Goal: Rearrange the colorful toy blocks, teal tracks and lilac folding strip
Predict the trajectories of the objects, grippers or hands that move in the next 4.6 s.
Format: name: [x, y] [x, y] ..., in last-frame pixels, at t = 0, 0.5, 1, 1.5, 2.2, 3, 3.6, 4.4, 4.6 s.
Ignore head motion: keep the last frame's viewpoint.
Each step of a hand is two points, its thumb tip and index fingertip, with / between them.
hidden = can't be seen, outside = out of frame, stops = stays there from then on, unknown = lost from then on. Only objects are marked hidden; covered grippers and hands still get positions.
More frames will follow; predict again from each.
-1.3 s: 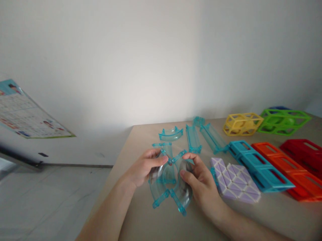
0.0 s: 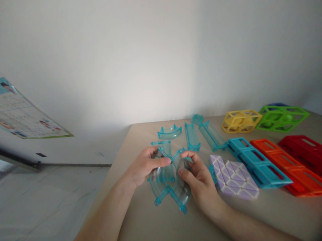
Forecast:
left hand: [172, 161]/[171, 156] [169, 156]/[166, 158] [172, 163]/[164, 158] [170, 162]/[160, 157] [171, 165]/[161, 159] stops
right hand: [179, 167]/[183, 158] [179, 169]/[182, 160] [179, 166]/[181, 153] [183, 164]/[183, 149] [182, 166]/[182, 151] stops

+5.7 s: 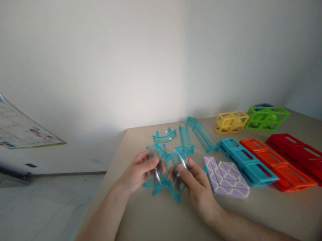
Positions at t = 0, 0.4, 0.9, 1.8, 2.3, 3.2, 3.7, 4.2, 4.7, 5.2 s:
curved teal ramp track: [155, 170] [151, 168] [150, 171] [151, 184] [150, 184] [140, 179] [126, 209] [123, 185] [148, 165] [149, 169]
curved teal ramp track: [180, 173] [182, 176] [179, 177] [178, 176] [178, 178] [166, 191] [150, 196] [154, 190] [168, 170] [177, 187]
left hand: [159, 159]/[161, 165] [151, 151]/[153, 167] [151, 159]/[156, 172] [166, 176]/[162, 169] [166, 175]/[162, 172] [145, 158]/[152, 158] [134, 168]/[142, 172] [145, 152]/[152, 156] [150, 147]/[163, 156] [157, 150]/[159, 161]
right hand: [178, 165]/[175, 173] [180, 167]/[178, 181] [180, 176]/[178, 185] [169, 179]/[173, 168] [168, 183]/[171, 169] [185, 165]/[172, 164] [161, 207]/[153, 194] [164, 202]/[162, 191] [166, 181]/[169, 177] [169, 174]/[168, 174]

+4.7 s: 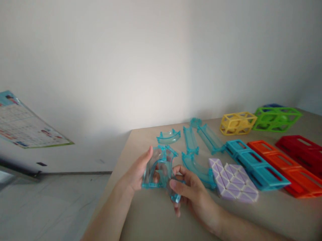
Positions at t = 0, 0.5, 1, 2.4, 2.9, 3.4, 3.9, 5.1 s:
curved teal ramp track: [152, 166] [153, 169] [158, 182] [145, 154] [136, 137] [148, 136] [151, 135] [153, 134]
curved teal ramp track: [172, 171] [182, 188] [167, 177] [148, 157] [138, 138] [149, 137] [153, 136] [154, 136]
left hand: [154, 147]/[168, 157] [161, 151]/[163, 161] [165, 161]/[164, 174] [140, 138]/[145, 144] [135, 139]/[128, 136] [148, 143]/[148, 139] [148, 142]/[149, 140] [147, 141]/[148, 137]
right hand: [171, 182]/[173, 179] [174, 175]/[172, 175] [171, 177]/[173, 179] [169, 189]/[169, 176] [166, 188]/[167, 188] [163, 205]/[168, 207] [165, 211]/[166, 216] [166, 214]/[163, 218]

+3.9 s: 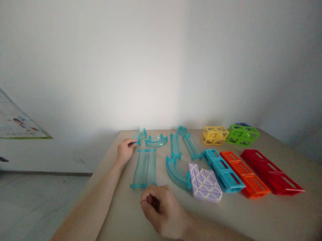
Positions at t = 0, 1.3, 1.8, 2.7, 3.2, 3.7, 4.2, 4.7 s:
curved teal ramp track: [140, 137] [142, 137] [142, 137] [142, 137] [142, 137] [144, 135] [148, 133] [154, 133]
arched teal track: [156, 142] [156, 142] [156, 142] [156, 142] [156, 142] [156, 142] [158, 144] [165, 143]
long wavy teal track: [140, 169] [140, 169] [140, 169] [140, 169] [140, 169] [140, 169] [140, 169] [153, 170]
long wavy teal track: [151, 168] [151, 168] [151, 168] [151, 168] [151, 168] [151, 168] [151, 168] [163, 168]
lilac folding strip: [205, 184] [205, 184] [205, 184] [205, 184] [205, 184] [202, 171] [201, 170] [204, 168]
left hand: [136, 144]/[137, 142] [135, 143]/[137, 139] [119, 145]/[124, 143] [114, 201]/[116, 173] [121, 166]/[123, 155] [143, 142]/[144, 137] [148, 144]/[150, 140] [154, 143]/[157, 140]
right hand: [143, 208]/[144, 213] [144, 212]/[141, 214] [144, 222]/[137, 225] [265, 181]/[263, 166] [233, 222]/[219, 209] [187, 194]/[179, 176] [186, 187]/[180, 179] [189, 183]/[184, 177]

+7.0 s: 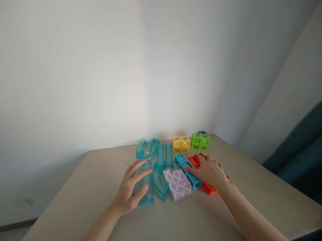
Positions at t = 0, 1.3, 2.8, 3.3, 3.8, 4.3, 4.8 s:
lilac folding strip: [178, 184] [178, 184] [178, 184] [178, 184] [178, 184] [178, 184] [179, 191]
light blue block column: [188, 171] [193, 183] [189, 172] [191, 173] [191, 173] [202, 175] [202, 176]
orange block column: [202, 175] [201, 179] [199, 169] [201, 170] [201, 170] [214, 174] [213, 174]
red block column: [205, 160] [201, 162] [205, 161] [210, 167] [210, 167] [211, 159] [211, 159]
left hand: [146, 185]/[151, 172] [195, 161]/[190, 160] [147, 154]/[145, 149] [147, 155]/[146, 148] [147, 154]/[147, 148] [147, 155]/[147, 150] [147, 158]/[148, 153]
right hand: [187, 165]/[197, 155] [207, 170]/[202, 164] [199, 173]/[199, 165] [200, 143]/[194, 134] [198, 143]/[195, 133] [199, 163]/[207, 158] [197, 171]/[207, 157]

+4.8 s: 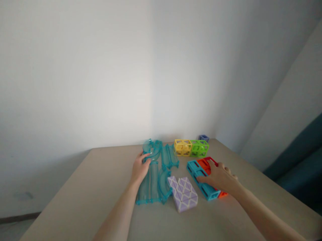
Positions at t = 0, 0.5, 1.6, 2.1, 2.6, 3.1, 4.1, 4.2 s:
arched teal track: [154, 154] [155, 154] [147, 153] stops
long wavy teal track: [145, 185] [155, 184] hidden hidden hidden hidden [165, 176] [165, 176]
long wavy teal track: [155, 182] [163, 182] hidden hidden hidden hidden [172, 176] [172, 176]
wide teal bend track: [164, 185] [172, 185] [176, 178] [181, 177] stops
lilac folding strip: [184, 193] [193, 193] [194, 187] stops
light blue block column: [203, 179] [215, 174] [138, 168] [143, 175] [149, 186] [146, 191] [145, 197] [145, 197]
orange block column: [213, 178] [227, 178] [125, 171] [128, 176] [134, 187] [133, 180] [134, 190] [134, 190]
red block column: [212, 163] [232, 176] [112, 173] [114, 178] [120, 185] [120, 180] [122, 191] [122, 191]
light blue cube block: hidden hidden hidden hidden [152, 164] [153, 167] [144, 173] [141, 172]
left hand: [150, 159]/[151, 154] [151, 158]/[151, 154] [118, 165]/[123, 160] [120, 171]/[124, 162] [127, 176]/[133, 168] [127, 170]/[131, 167] [123, 172]/[125, 165] [127, 177]/[129, 163]
right hand: [198, 175]/[208, 162] [213, 166]/[213, 161] [148, 178]/[146, 177] [155, 165]/[153, 156] [148, 168]/[154, 160] [149, 171]/[155, 165] [141, 176]/[146, 167] [136, 178]/[142, 168]

